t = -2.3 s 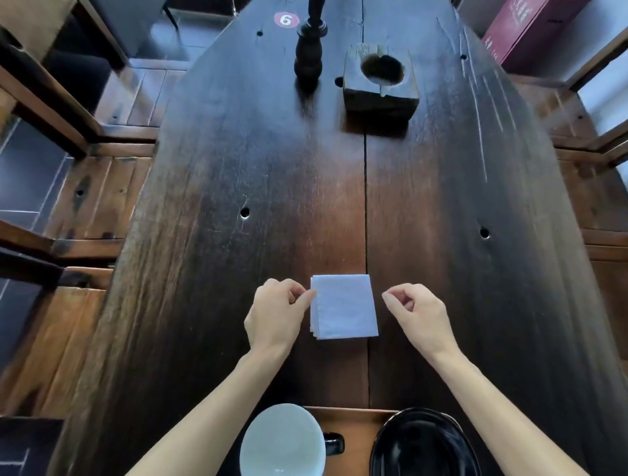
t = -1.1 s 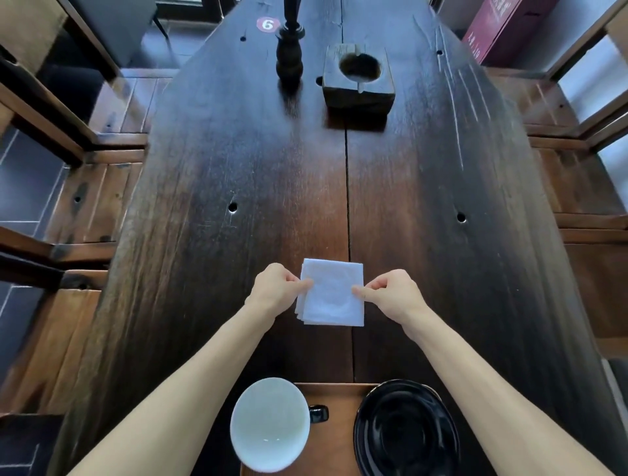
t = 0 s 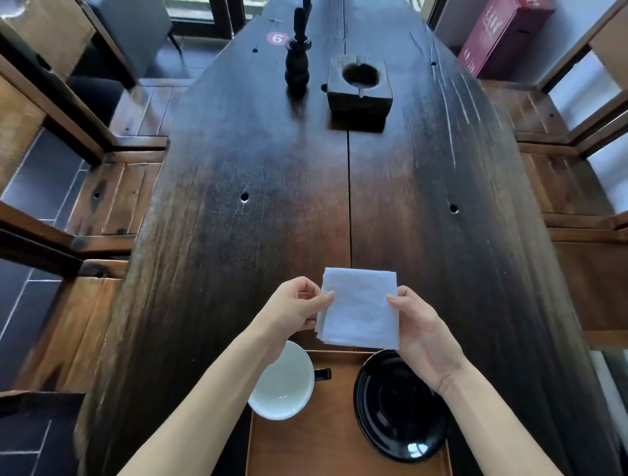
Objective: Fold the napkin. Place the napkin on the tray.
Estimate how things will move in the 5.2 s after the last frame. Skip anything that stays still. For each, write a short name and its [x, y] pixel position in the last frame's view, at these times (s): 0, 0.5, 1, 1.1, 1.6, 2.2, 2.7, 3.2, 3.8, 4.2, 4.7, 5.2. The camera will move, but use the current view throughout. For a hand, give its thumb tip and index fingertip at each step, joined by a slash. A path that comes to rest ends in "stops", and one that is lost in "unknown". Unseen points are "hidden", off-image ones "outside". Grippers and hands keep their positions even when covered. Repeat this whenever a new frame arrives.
folded white napkin: [359, 308] [368, 381] outside outside [319, 466] [323, 465] stops
left hand: [335, 293]/[324, 302] [341, 361]/[334, 356] [315, 463]/[320, 455] [309, 465]/[313, 459] [294, 443]/[290, 448] [296, 472]/[294, 474] outside/[302, 461] outside/[298, 431] outside/[304, 424] [262, 435]/[269, 449] [246, 401]/[245, 435] [253, 400]/[253, 427]
right hand: [387, 295]/[382, 301] [401, 371]/[392, 372] outside/[376, 469] outside/[370, 472] [351, 463]/[354, 457] outside/[360, 473] outside/[358, 458] outside/[361, 430] outside/[362, 426] [333, 442]/[329, 422] [296, 351]/[317, 359] [298, 344]/[314, 356]

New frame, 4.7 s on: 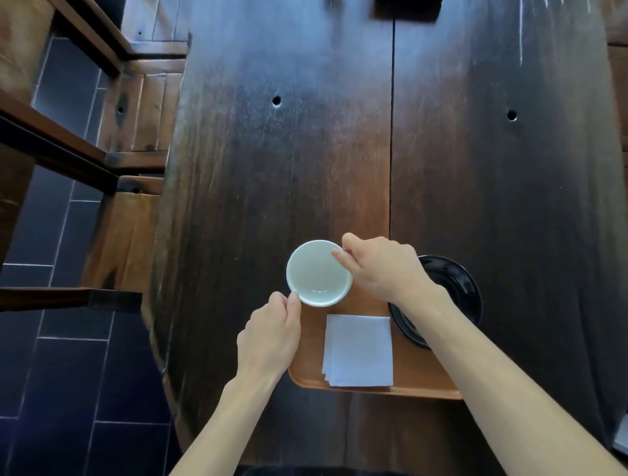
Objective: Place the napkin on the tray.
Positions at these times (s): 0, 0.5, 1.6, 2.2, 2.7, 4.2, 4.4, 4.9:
glossy black saucer: [449, 292] [449, 292] [449, 292] [449, 292] [449, 292] [449, 292] [449, 292] [439, 302]
left hand: [291, 288]/[291, 316] [297, 288]/[297, 311] [290, 275]/[289, 307] [287, 265]/[284, 292] [283, 256]/[277, 289] [370, 264]/[367, 283] [411, 271]/[403, 291] [424, 252]/[407, 258]
right hand: [338, 247]/[357, 256] [338, 243]/[354, 255] [334, 239]/[356, 251] [345, 250]/[360, 267] [347, 258]/[365, 279] [447, 264]/[444, 295] [493, 280]/[495, 312] [491, 324]/[500, 355]

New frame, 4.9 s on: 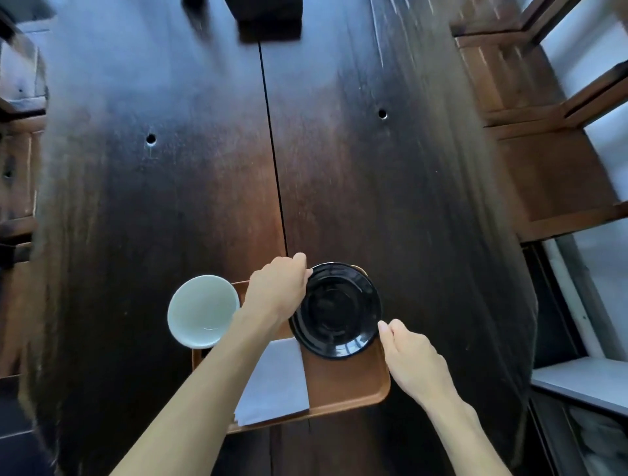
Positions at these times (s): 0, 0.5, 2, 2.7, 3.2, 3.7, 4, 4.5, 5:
folded white napkin: [274, 382] [274, 382] [274, 382] [274, 382] [274, 382] [274, 382] [277, 376] [284, 374] [288, 375]
left hand: [309, 263]/[297, 273] [299, 274]/[297, 277] [293, 301]/[297, 308] [296, 283]/[293, 288] [299, 302]/[283, 314] [251, 366]/[238, 383] [244, 379]/[241, 381] [275, 395]/[262, 358] [275, 402]/[253, 340]
right hand: [386, 320]/[398, 350] [386, 313]/[399, 337] [382, 280]/[390, 305] [385, 302]/[391, 328] [379, 279]/[393, 308] [293, 370]/[317, 392] [290, 375]/[309, 385] [287, 379]/[291, 369] [306, 397]/[300, 335]

